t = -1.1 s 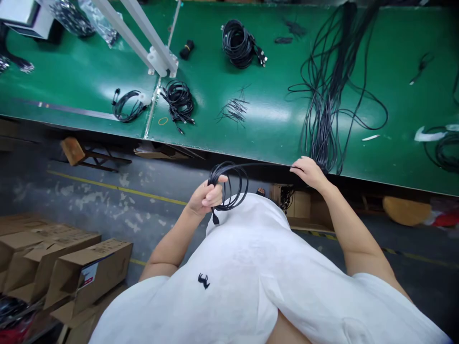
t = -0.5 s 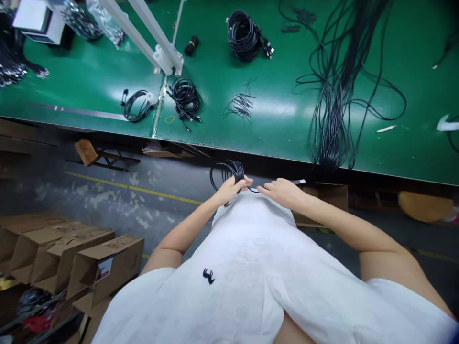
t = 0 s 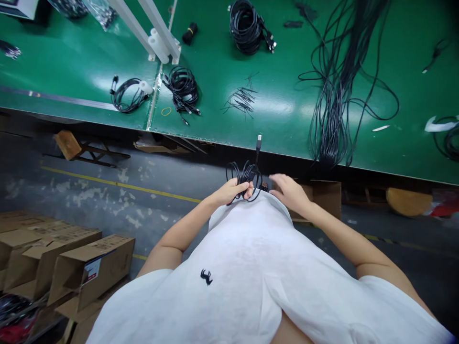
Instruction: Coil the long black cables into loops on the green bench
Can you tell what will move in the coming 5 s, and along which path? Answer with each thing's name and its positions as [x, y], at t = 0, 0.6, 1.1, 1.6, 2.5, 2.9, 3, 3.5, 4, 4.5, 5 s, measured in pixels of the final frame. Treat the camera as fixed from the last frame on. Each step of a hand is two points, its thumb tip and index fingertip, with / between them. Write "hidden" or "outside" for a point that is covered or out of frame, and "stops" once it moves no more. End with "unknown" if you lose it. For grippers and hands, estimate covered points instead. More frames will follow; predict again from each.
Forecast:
black USB cable: [244, 179] [227, 157] [233, 179] [227, 161] [215, 137] [216, 127] [216, 126] [234, 133] [219, 132] [218, 127] [216, 134]
thin black twist tie: hidden hidden hidden hidden hidden [255, 105] [261, 108] [241, 143] [228, 136] hidden hidden
left hand: [251, 184]/[252, 188] [231, 162]/[232, 166] [224, 171]/[229, 184] [220, 164]/[222, 166] [211, 133]/[219, 142] [215, 126]/[225, 135] [216, 125]/[225, 133] [231, 126]/[233, 139] [221, 124]/[224, 138] [229, 128]/[229, 137] [229, 130]/[227, 133]
right hand: [270, 188]/[266, 180] [235, 157]/[239, 165] [234, 167]/[227, 168] [231, 158]/[234, 161] [253, 106]/[253, 108] [255, 107]/[255, 109] [260, 108]/[259, 110] [234, 145]/[236, 150] [230, 138]/[232, 141] [231, 135]/[231, 141] [228, 130]/[223, 131]

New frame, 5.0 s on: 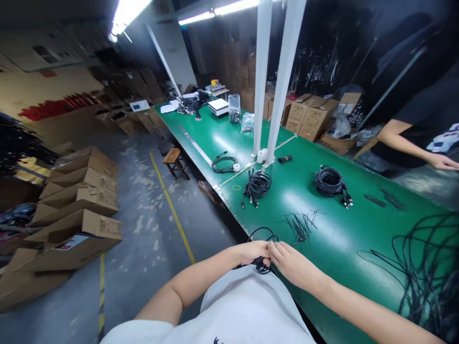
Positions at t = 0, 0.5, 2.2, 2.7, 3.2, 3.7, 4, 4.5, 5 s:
black USB cable: [263, 250] [275, 250] [286, 229] [316, 280] [306, 268] [286, 246] [286, 246] [265, 175] [260, 181]
left hand: [276, 260]/[273, 257] [281, 261]/[292, 243] [300, 246]/[303, 238] [308, 296]/[307, 286] [305, 272]/[301, 264] [293, 249]/[293, 251] [285, 236]/[285, 248] [258, 174]/[262, 175] [262, 186]/[264, 187]
right hand: [275, 258]/[270, 252] [286, 252]/[284, 255] [304, 238]/[300, 243] [314, 259]/[309, 263] [305, 253]/[303, 256] [294, 245]/[293, 247] [287, 240]/[286, 249] [282, 280]/[279, 278] [273, 311]/[272, 313]

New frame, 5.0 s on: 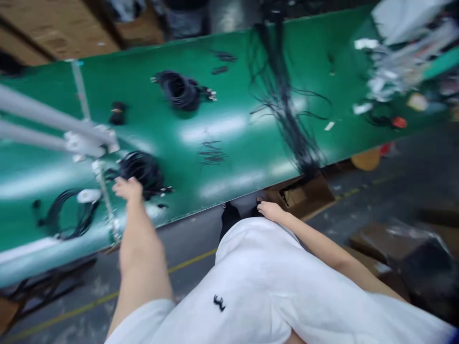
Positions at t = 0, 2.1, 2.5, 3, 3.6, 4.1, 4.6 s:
black USB cable: hidden [300, 208] [268, 215] [305, 233] [282, 224] [267, 230] [297, 231]
left hand: [150, 175]/[153, 173] [283, 230]/[282, 231] [221, 262]/[228, 253] [311, 236]/[308, 234] [271, 226]/[271, 224] [267, 242]/[273, 237] [314, 241]/[310, 240]

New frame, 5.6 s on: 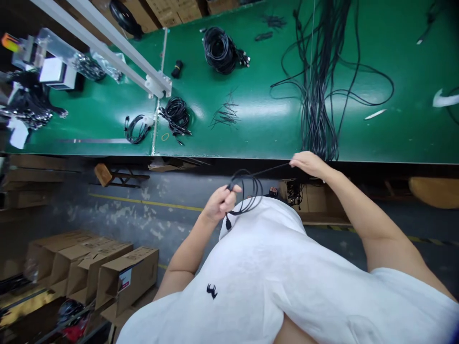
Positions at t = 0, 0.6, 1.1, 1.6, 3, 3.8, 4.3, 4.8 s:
black USB cable: [244, 191] [248, 191] [256, 197] [249, 202] [224, 189] [239, 194] [250, 175] [240, 172]
left hand: [231, 190]/[238, 192] [257, 200]/[256, 203] [262, 206]/[266, 207] [231, 210]/[242, 206] [222, 185]/[223, 181] [248, 201]/[251, 204] [245, 188]/[246, 191] [235, 178]/[241, 188]
right hand: [289, 165]/[292, 172] [254, 199]/[262, 196] [272, 192]/[276, 192] [311, 140]/[317, 144] [296, 177]/[285, 167] [265, 200]/[265, 197] [249, 167]/[250, 172] [248, 163]/[254, 168]

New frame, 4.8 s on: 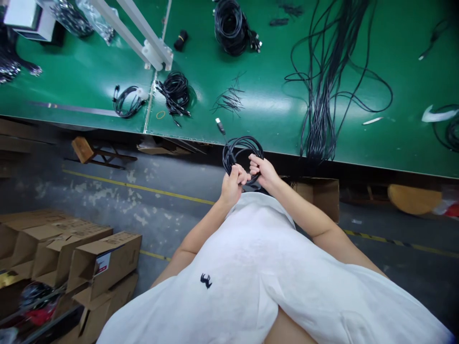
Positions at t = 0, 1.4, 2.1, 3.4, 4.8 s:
black USB cable: [242, 158] [243, 153] [241, 163] [227, 182] [229, 173]
left hand: [237, 162]/[242, 174] [233, 152]/[238, 166] [237, 153]/[240, 163] [218, 176]/[225, 181] [213, 155]/[217, 169]
right hand: [251, 150]/[256, 156] [252, 146]/[251, 129] [253, 148]/[243, 136] [283, 151]/[281, 153] [281, 140]/[276, 145]

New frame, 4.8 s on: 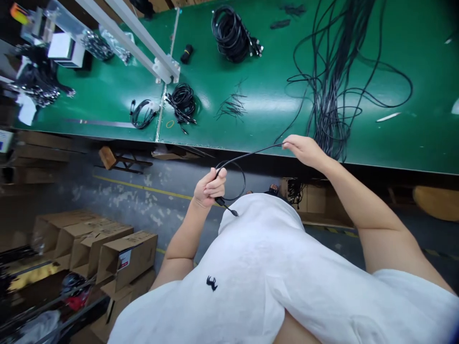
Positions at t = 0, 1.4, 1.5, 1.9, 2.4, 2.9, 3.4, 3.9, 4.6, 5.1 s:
black USB cable: [229, 180] [233, 184] [211, 176] [242, 188] [217, 172] [229, 184] [248, 185] [217, 176] [240, 187] [215, 179]
left hand: [213, 163]/[217, 176] [218, 169]/[227, 178] [193, 163]/[204, 154] [250, 186]/[255, 192] [209, 163]/[221, 157] [217, 177]/[228, 177] [254, 189]/[259, 191] [198, 164]/[204, 152] [221, 180]/[233, 185] [190, 167]/[195, 155]
right hand: [281, 145]/[277, 150] [273, 157]/[270, 163] [284, 160]/[281, 167] [252, 193]/[258, 192] [277, 188]/[280, 191] [292, 162]/[292, 170] [254, 197]/[259, 198] [295, 177]/[297, 184] [287, 162]/[290, 168] [298, 173]/[297, 173]

